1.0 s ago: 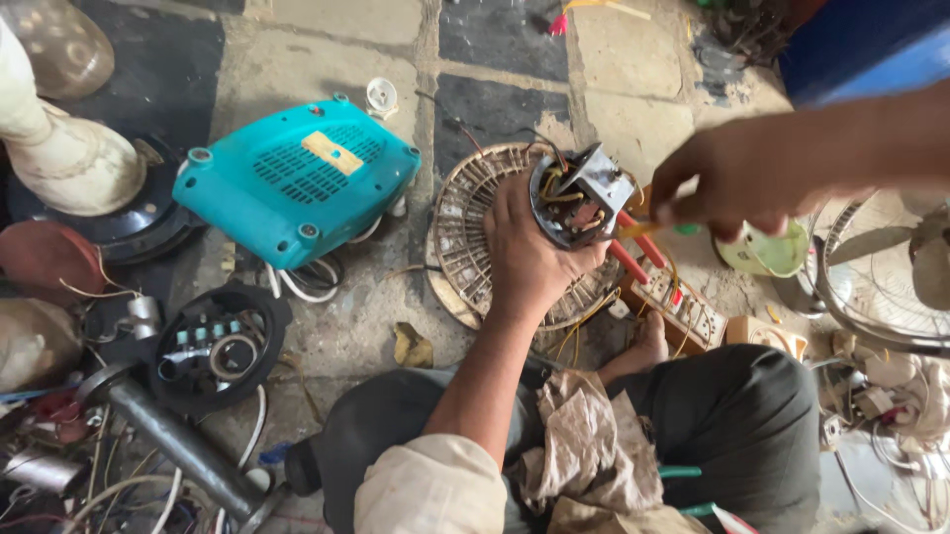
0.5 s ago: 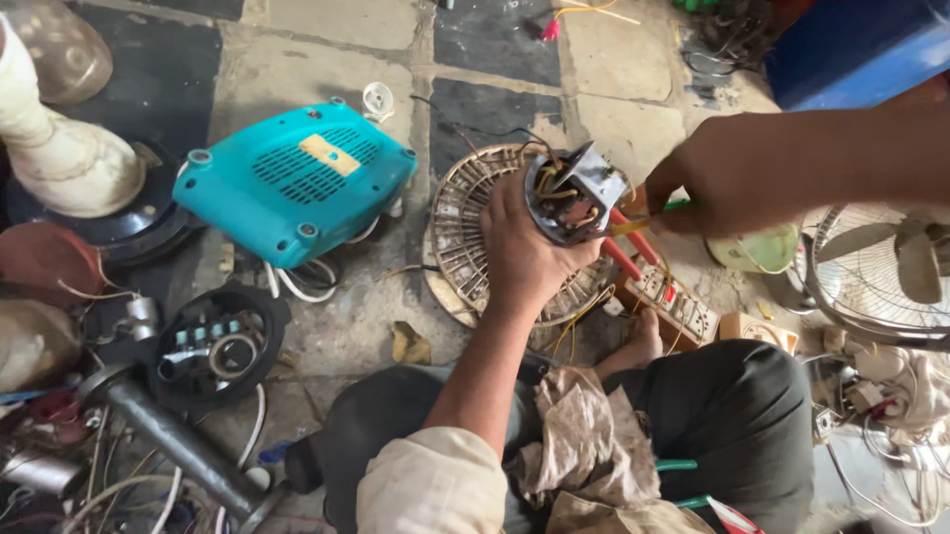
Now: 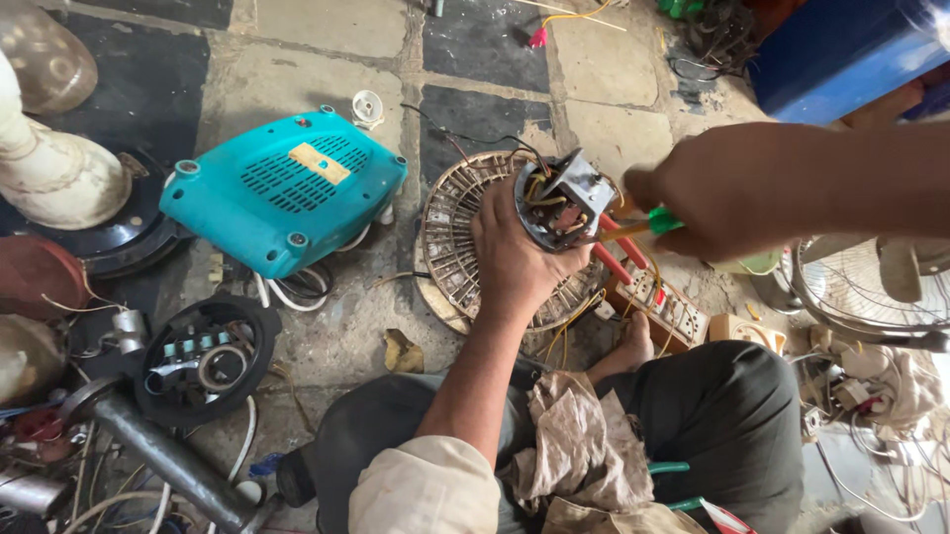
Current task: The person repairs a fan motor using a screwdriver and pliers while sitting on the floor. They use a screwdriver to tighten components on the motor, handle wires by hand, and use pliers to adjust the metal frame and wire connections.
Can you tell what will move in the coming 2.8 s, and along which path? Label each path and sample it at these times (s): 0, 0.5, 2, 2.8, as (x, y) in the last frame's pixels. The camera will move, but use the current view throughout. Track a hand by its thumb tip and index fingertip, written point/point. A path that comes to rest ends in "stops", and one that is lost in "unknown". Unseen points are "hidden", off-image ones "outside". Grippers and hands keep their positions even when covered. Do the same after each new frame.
green-handled screwdriver: (653, 224) (651, 220) (655, 227) (636, 234)
right hand: (675, 236)/(666, 211) (668, 237)/(643, 213) (644, 240)/(637, 223) (667, 258)/(634, 235)

